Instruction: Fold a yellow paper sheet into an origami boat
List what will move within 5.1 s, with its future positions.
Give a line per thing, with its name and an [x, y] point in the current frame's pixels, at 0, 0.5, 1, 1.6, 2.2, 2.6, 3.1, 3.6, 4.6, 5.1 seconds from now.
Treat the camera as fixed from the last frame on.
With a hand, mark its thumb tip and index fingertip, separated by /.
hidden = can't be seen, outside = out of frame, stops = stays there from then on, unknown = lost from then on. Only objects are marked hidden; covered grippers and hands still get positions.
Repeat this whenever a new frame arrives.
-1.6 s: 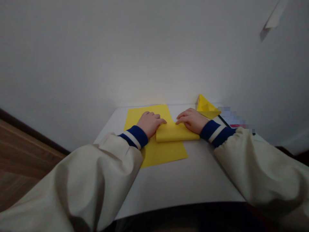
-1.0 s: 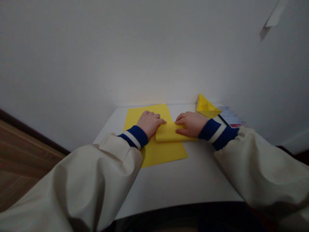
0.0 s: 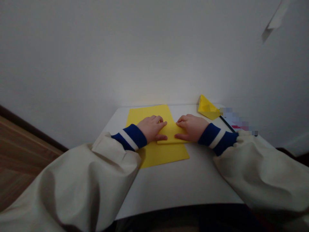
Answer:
yellow origami paper sheet: [173, 133] [173, 133] [173, 133] [175, 132] [174, 134] [174, 135] [173, 135] [172, 126] [172, 120] [173, 120]
left hand: [167, 138]/[166, 124] [165, 142]/[166, 123] [162, 145]/[165, 122] [173, 140]/[174, 125] [170, 146]/[172, 126] [161, 148]/[167, 127] [158, 149]/[164, 126] [165, 135]/[169, 130] [167, 127]/[166, 126] [165, 125]/[163, 125]
right hand: [175, 136]/[177, 127] [175, 141]/[177, 127] [175, 142]/[177, 128] [173, 141]/[176, 126] [179, 145]/[175, 125] [187, 145]/[178, 126] [193, 144]/[183, 127] [178, 132]/[175, 132] [179, 127]/[177, 127] [184, 124]/[183, 124]

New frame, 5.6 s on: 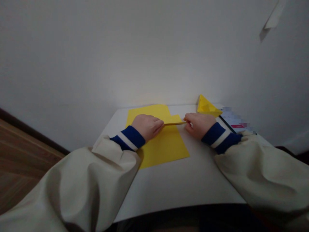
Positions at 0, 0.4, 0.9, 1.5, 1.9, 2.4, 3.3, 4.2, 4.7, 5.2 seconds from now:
yellow origami paper sheet: [173, 121] [173, 121] [172, 121] [171, 122] [171, 120] [171, 119] [175, 125] [174, 131] [175, 136] [176, 131]
left hand: [164, 125]/[160, 127] [163, 127]/[162, 127] [167, 126]/[166, 126] [163, 125]/[161, 125] [157, 122]/[156, 123] [154, 119]/[154, 121] [167, 134]/[165, 134] [167, 137]/[169, 133] [168, 144]/[174, 132] [170, 147]/[170, 134]
right hand: [188, 122]/[187, 122] [181, 124]/[182, 123] [178, 127]/[178, 128] [181, 126]/[177, 126] [185, 121]/[181, 119] [188, 117]/[184, 116] [186, 119]/[182, 106] [187, 134]/[183, 136] [189, 142]/[182, 140] [183, 132]/[184, 134]

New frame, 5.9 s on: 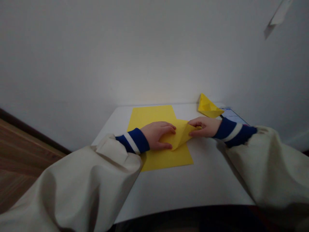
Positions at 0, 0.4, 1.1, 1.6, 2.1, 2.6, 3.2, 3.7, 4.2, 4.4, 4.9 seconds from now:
yellow origami paper sheet: [179, 134] [180, 131] [178, 130] [179, 130] [179, 131] [180, 131] [180, 130] [180, 128] [180, 129] [180, 129] [177, 127]
left hand: [172, 148]/[175, 135] [175, 147]/[176, 128] [176, 146]/[174, 119] [178, 144]/[174, 124] [177, 145]/[177, 125] [176, 139]/[179, 126] [178, 144]/[179, 124] [177, 140]/[178, 122] [177, 138]/[179, 127] [179, 140]/[179, 127] [177, 140]/[177, 125]

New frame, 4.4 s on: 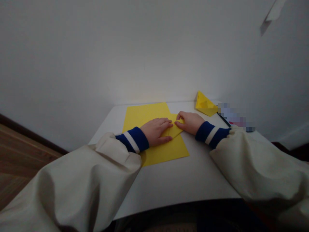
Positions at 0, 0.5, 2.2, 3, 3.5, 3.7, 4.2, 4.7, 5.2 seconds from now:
yellow origami paper sheet: [174, 128] [171, 126] [172, 127] [171, 126] [170, 116] [170, 114] [170, 116] [170, 120] [169, 119]
left hand: [172, 139]/[173, 126] [171, 139]/[171, 125] [167, 141]/[168, 123] [168, 143]/[169, 122] [168, 124]/[164, 126] [169, 125]/[164, 125] [166, 123]/[162, 124] [161, 124]/[158, 125] [158, 122]/[159, 122]
right hand: [176, 122]/[179, 120] [174, 131]/[174, 132] [190, 124]/[194, 126] [178, 129]/[180, 130] [176, 123]/[177, 123] [174, 123]/[175, 123] [176, 121]/[175, 122] [184, 118]/[184, 119] [180, 118]/[181, 116]

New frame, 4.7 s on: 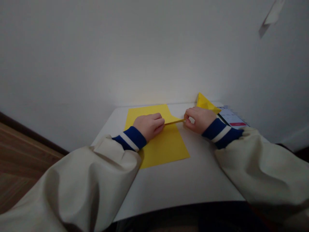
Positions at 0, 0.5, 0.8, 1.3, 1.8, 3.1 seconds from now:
yellow origami paper sheet: [173, 121] [172, 120] [171, 121] [171, 120] [171, 119] [170, 103]
left hand: [164, 125]/[161, 126] [160, 123]/[162, 123] [164, 124]/[162, 125] [158, 125]/[157, 125] [156, 123]/[154, 124] [158, 110]/[161, 105]
right hand: [187, 119]/[188, 120] [184, 119]/[184, 116] [177, 125]/[176, 126] [184, 117]/[183, 119] [186, 116]/[186, 118] [182, 121]/[182, 112]

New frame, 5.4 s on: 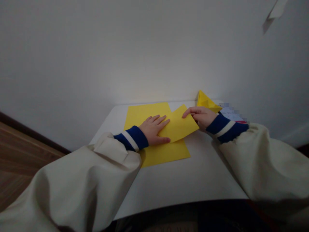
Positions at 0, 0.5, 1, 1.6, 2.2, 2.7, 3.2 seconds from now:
yellow origami paper sheet: [177, 126] [177, 129] [174, 129] [174, 127] [173, 128] [173, 129] [170, 127]
left hand: [170, 140]/[169, 120] [171, 143]/[170, 120] [171, 146]/[169, 120] [173, 143]/[168, 119] [173, 145]/[169, 117] unknown
right hand: [189, 117]/[181, 118] [186, 128]/[183, 128] [182, 129]/[180, 128] [178, 123]/[182, 124] [177, 123]/[180, 123] [178, 123]/[179, 120] [176, 137]/[174, 140]

